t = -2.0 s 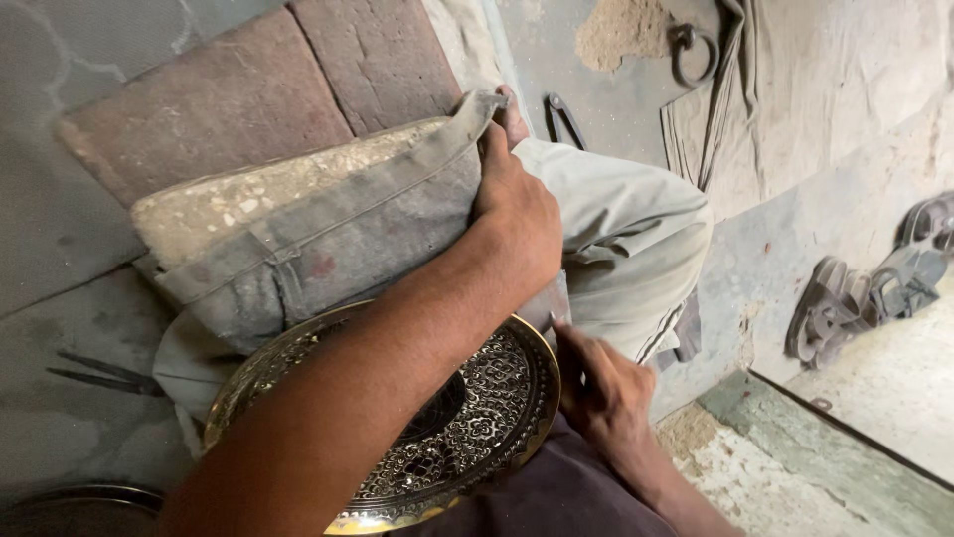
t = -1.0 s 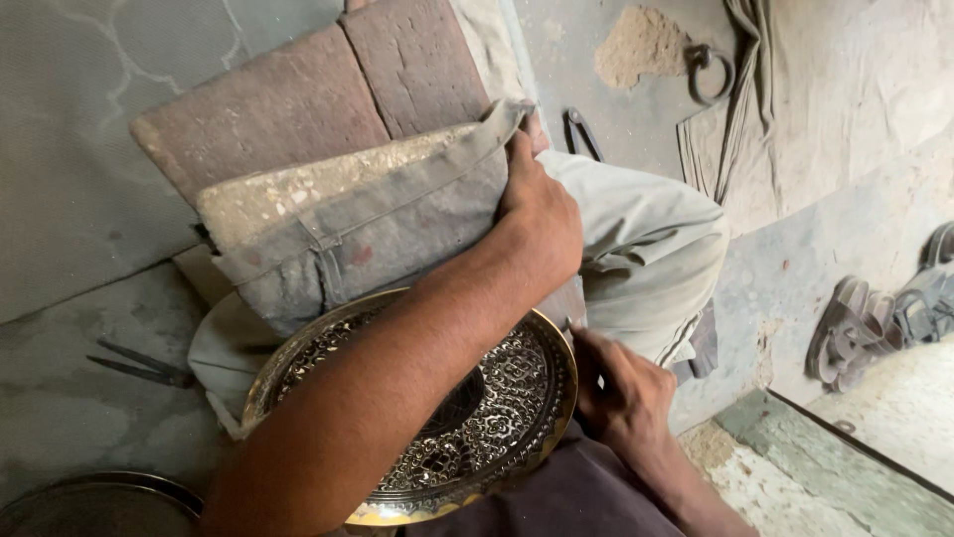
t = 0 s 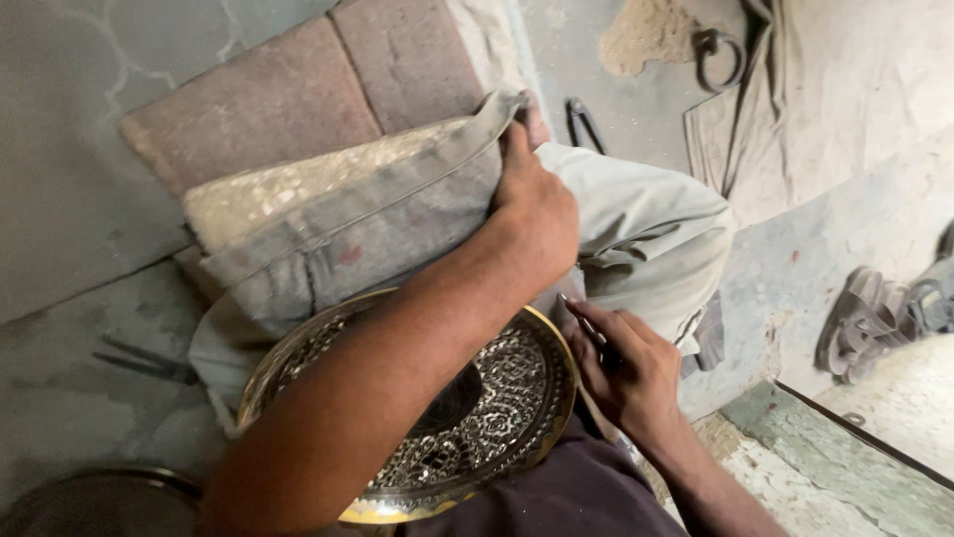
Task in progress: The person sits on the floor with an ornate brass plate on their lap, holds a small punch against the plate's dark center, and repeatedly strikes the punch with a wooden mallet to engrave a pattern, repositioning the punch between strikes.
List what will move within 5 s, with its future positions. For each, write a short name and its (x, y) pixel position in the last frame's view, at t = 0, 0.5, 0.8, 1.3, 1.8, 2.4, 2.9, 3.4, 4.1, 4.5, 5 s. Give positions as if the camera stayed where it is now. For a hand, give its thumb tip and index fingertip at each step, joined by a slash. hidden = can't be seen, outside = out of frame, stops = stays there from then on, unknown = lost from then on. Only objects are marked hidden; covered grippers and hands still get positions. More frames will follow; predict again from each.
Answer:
ornate engraved brass plate: (411, 400) (411, 400) (411, 400) (411, 400) (411, 400) (411, 400) (411, 400) (411, 400) (428, 387) (435, 385) (469, 361)
small engraving punch: (592, 331) (594, 348) (597, 356) (595, 360) (602, 355) (595, 350) (589, 328) (593, 322) (735, 342) (695, 333) (602, 312)
gray sharpening stone: (563, 294) (564, 309) (568, 314) (568, 316) (569, 319) (571, 310) (571, 296) (560, 285) (717, 323) (728, 357) (728, 357)
left hand: (554, 228)/(537, 199) (542, 243)/(518, 206) (545, 249)/(517, 203) (538, 265)/(511, 216) (551, 246)/(524, 206) (551, 243)/(526, 207) (551, 240)/(534, 210) (542, 266)/(540, 210) (297, 429)/(241, 363) (262, 399)/(251, 363) (250, 417)/(203, 401)
right hand: (581, 331)/(577, 303) (590, 357)/(592, 322) (595, 366)/(593, 331) (588, 363)/(592, 337) (596, 341)/(595, 318) (593, 341)/(587, 315) (585, 332)/(584, 312) (571, 320)/(581, 287) (706, 303)/(742, 307) (702, 337)/(674, 324) (567, 259)/(608, 272)

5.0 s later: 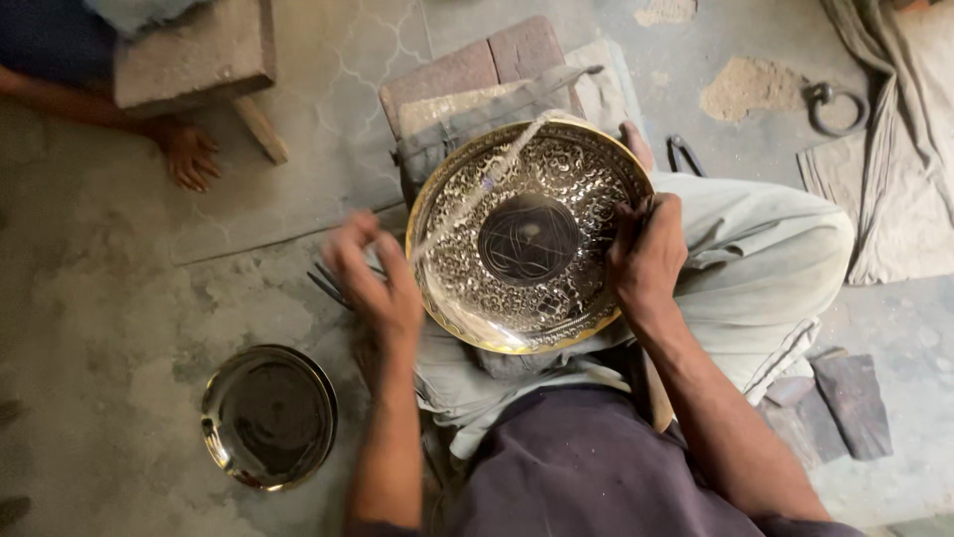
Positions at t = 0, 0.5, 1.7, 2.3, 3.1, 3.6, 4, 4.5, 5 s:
ornate engraved brass plate: (531, 239) (530, 242) (521, 257) stops
small engraving punch: (641, 218) (636, 220) (504, 361) (495, 321) (539, 303) (548, 306) (555, 302) (564, 303) (573, 303)
wooden stick mallet: (656, 388) (656, 388) (643, 373) (809, 346) (697, 248) (660, 252) (702, 251) (694, 264) (708, 280)
left hand: (392, 216)/(374, 198) (521, 46)/(499, 99) (515, 367)/(508, 348) (486, 305)/(488, 292) (564, 309)/(546, 297) (568, 311)/(556, 303) (574, 309)/(561, 300) (577, 314)/(565, 305) (582, 319)/(576, 301)
right hand: (612, 170)/(643, 179) (612, 184)/(638, 183) (626, 368)/(664, 322) (730, 392)/(770, 358) (719, 265)/(726, 219) (692, 246)/(676, 220) (711, 264)/(690, 223) (725, 285)/(704, 241) (732, 302)/(721, 256)

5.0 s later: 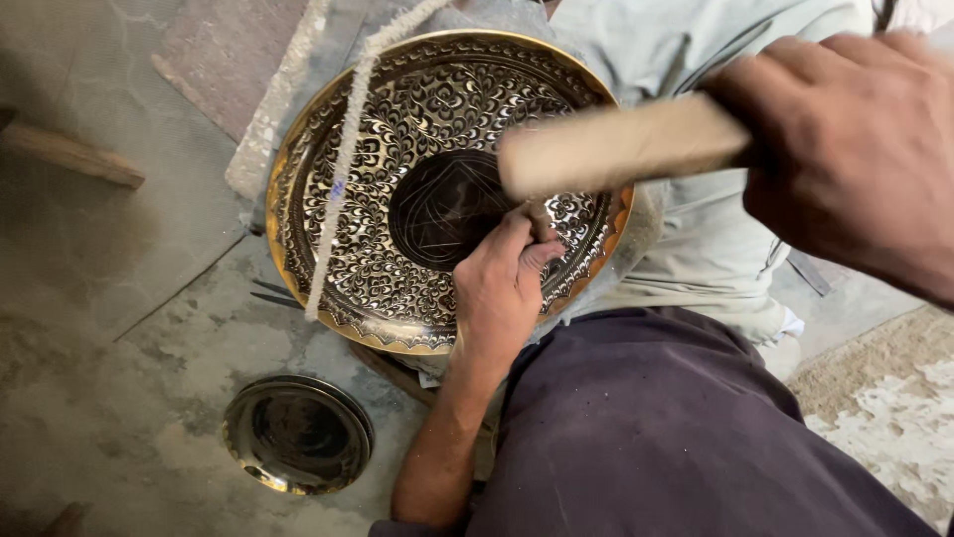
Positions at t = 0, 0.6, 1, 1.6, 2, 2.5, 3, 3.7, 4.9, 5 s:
small engraving punch: (540, 221) (554, 230) (562, 230) (572, 237) (588, 252) (603, 273) (592, 259) (618, 264) stops
wooden stick mallet: (708, 131) (748, 119) (745, 157) (754, 168) (767, 199) (767, 255) (844, 248) (871, 217) (775, 250) (830, 235)
left hand: (557, 237)/(542, 217) (556, 244)/(557, 215) (561, 249)/(565, 215) (562, 259)/(575, 226) (562, 266)/(589, 236) (566, 279)/(601, 256) (587, 284)/(598, 242) (595, 284)/(619, 246) (573, 277)/(609, 249) (574, 277)/(611, 248)
right hand: (748, 154)/(721, 92) (754, 184)/(748, 121) (765, 188)/(753, 137) (769, 218)/(762, 178) (778, 246)/(762, 215) (766, 301)/(771, 260) (783, 318)/(851, 257) (784, 303)/(824, 233) (781, 302)/(799, 249) (777, 303)/(796, 257)

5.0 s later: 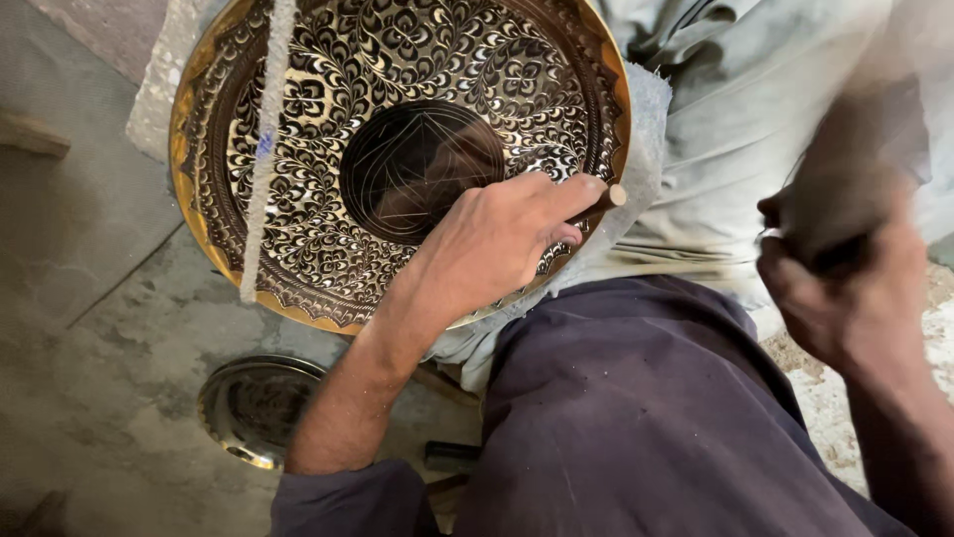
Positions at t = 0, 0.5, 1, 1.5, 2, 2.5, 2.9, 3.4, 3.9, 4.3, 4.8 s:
small engraving punch: (602, 204) (601, 211) (598, 213) (594, 215) (578, 200) (578, 197) (582, 195) (585, 195) (585, 196) (580, 191) (544, 189)
wooden stick mallet: (850, 164) (801, 206) (760, 235) (766, 232) (796, 162) (813, 137) (863, 103) (770, 154) (788, 176) (768, 183) (767, 190)
left hand: (558, 222)/(599, 186) (572, 228)/(596, 195) (570, 231)/(594, 198) (567, 235)/(588, 196) (564, 226)/(578, 180) (569, 228)/(582, 178) (568, 222)/(576, 179) (567, 221)/(581, 174) (564, 220)/(580, 178) (562, 222)/(582, 176) (553, 214)/(559, 173)
right hand: (783, 245)/(808, 191) (793, 262)/(811, 213) (776, 270)/(791, 209) (778, 260)/(778, 206) (806, 203)/(837, 140) (798, 206)/(817, 117) (782, 210)/(811, 123) (789, 206)/(786, 148) (802, 228)/(800, 163) (785, 235)/(805, 170) (786, 231)/(797, 171)

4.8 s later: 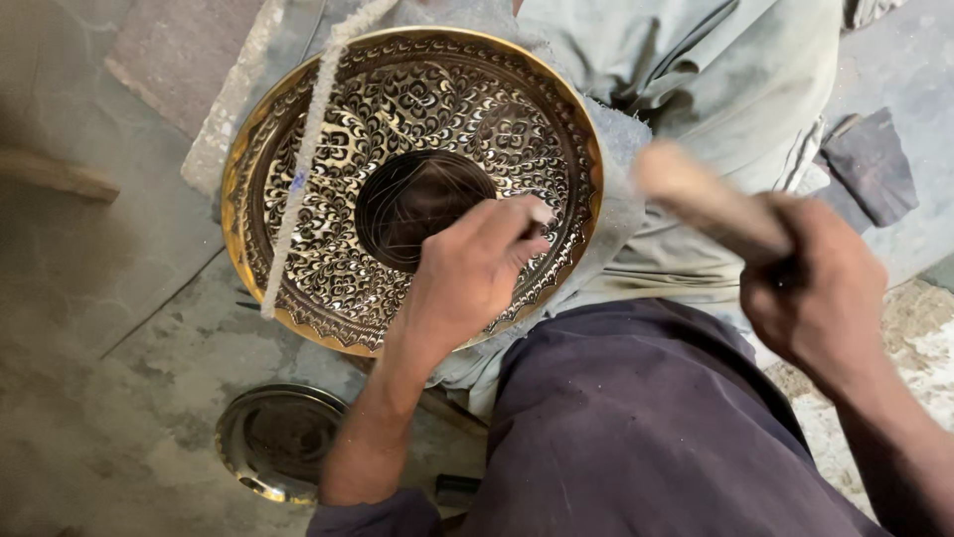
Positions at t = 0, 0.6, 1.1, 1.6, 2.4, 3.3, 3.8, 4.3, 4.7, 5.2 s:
small engraving punch: (537, 222) (534, 218) (532, 221) (535, 213) (534, 214) (501, 216) (504, 209) (497, 197) (492, 188) (508, 193)
wooden stick mallet: (738, 221) (755, 131) (722, 183) (703, 165) (705, 184) (682, 138) (675, 115) (684, 95) (699, 138) (683, 142)
left hand: (545, 243)/(548, 209) (541, 242)/(538, 207) (540, 240)/(539, 201) (537, 237)/(539, 199) (529, 237)/(535, 204) (518, 230)/(501, 202) (512, 228)/(506, 197) (509, 217)/(500, 189) (514, 212)/(504, 180) (499, 218)/(514, 179)
right hand: (759, 257)/(762, 203) (734, 222)/(737, 123) (750, 204)/(736, 134) (741, 204)/(726, 132) (741, 219)/(722, 155) (717, 182)/(710, 99) (712, 172)/(691, 104) (720, 173)/(686, 80) (731, 158)/(689, 77) (721, 176)/(691, 90)

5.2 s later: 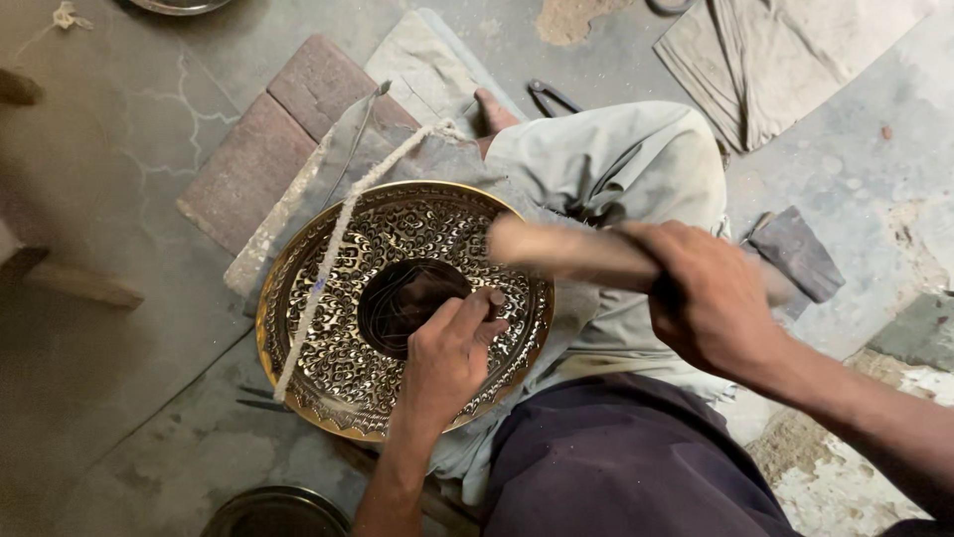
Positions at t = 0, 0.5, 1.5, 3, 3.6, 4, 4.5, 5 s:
small engraving punch: (493, 304) (496, 306) (454, 329) (468, 315) (472, 313) (471, 318) (471, 320) (476, 313)
wooden stick mallet: (626, 261) (630, 279) (632, 247) (617, 220) (578, 235) (586, 261) (590, 246) (604, 224)
left hand: (487, 325)/(498, 293) (490, 326)/(498, 295) (474, 328)/(455, 323) (485, 321)/(467, 304) stops
right hand: (660, 285)/(624, 225) (673, 290)/(634, 247) (668, 277)/(650, 228) (623, 255)/(581, 204) (621, 262)/(577, 222) (657, 254)/(607, 223) (647, 257)/(608, 232) (625, 265)/(602, 223)

